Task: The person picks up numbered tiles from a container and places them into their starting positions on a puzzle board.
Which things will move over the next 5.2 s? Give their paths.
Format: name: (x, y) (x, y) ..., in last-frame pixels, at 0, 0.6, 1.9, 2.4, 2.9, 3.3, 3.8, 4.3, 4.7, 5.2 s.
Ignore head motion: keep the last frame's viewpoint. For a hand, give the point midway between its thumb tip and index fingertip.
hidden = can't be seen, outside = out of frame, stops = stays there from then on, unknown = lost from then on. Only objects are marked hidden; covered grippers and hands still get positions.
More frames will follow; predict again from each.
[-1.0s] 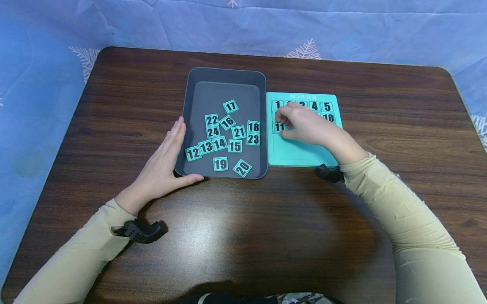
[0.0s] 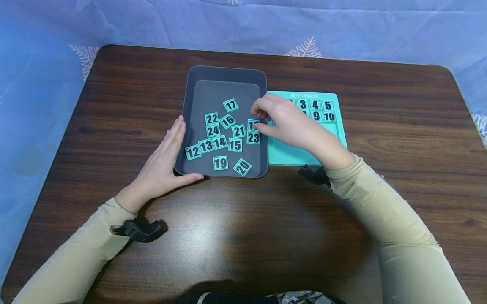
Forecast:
teal number 12 tile: (193, 152) (193, 152) (194, 155) (199, 151) (241, 129) (269, 118) (297, 123) (295, 127) stops
right hand: (259, 121) (237, 122) (198, 156) (204, 151) (246, 130) (274, 120) (303, 122) (303, 126) stops

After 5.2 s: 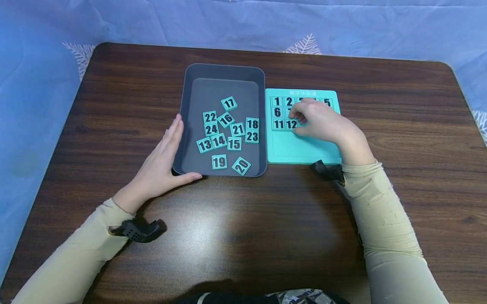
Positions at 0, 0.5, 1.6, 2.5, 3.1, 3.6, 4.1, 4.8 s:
teal number 13 tile: (205, 144) (205, 144) (205, 144) (204, 145) (204, 147) (211, 145) (246, 130) (304, 115)
right hand: (300, 126) (299, 124) (218, 145) (208, 147) (209, 148) (216, 145) (251, 131) (310, 117)

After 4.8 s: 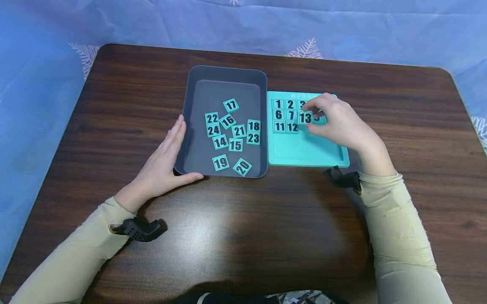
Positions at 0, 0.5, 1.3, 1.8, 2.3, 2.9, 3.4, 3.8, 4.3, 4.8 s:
teal number 13 tile: (305, 117) (310, 126) (308, 127) stops
right hand: (311, 119) (316, 127) (315, 128) (313, 129) (311, 130) (308, 129) (293, 130) (255, 132) (229, 142) (227, 145)

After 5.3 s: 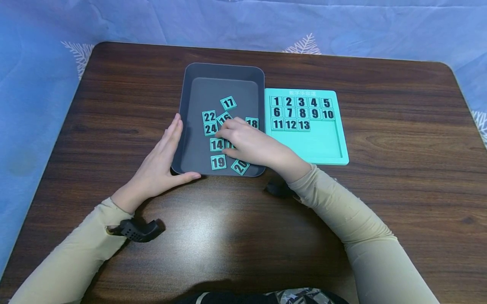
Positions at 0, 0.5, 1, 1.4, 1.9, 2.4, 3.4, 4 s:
teal number 14 tile: (218, 144) (220, 141) (271, 123) (311, 117) (322, 123) (319, 125) stops
right hand: (224, 145) (230, 140) (281, 124) (319, 119) (330, 123) (329, 124) (336, 116) (291, 124)

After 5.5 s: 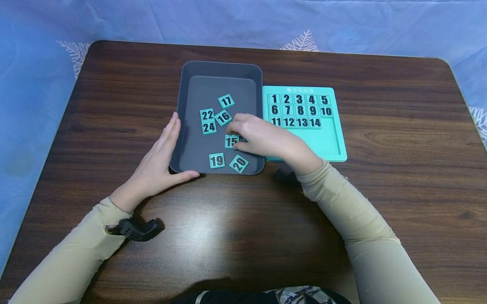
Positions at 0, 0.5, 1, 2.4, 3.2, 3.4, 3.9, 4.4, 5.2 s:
teal number 15 tile: (232, 142) (235, 145) (243, 135) (332, 121) (328, 122) (328, 123) (328, 124) (328, 123) hidden
right hand: (236, 142) (239, 147) (247, 137) (334, 122) (331, 123) (330, 124) (331, 124) (332, 125) (318, 111)

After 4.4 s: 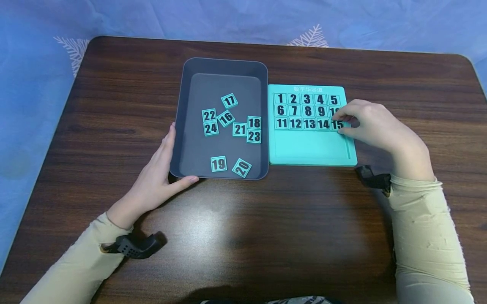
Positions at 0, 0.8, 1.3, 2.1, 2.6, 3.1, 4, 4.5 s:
teal number 16 tile: (226, 118) (226, 118) (226, 118) (225, 119) (226, 118) (227, 121) (253, 112) (287, 124)
right hand: (341, 126) (328, 114) (270, 108) (228, 120) (229, 121) (230, 122) (257, 114) (290, 125)

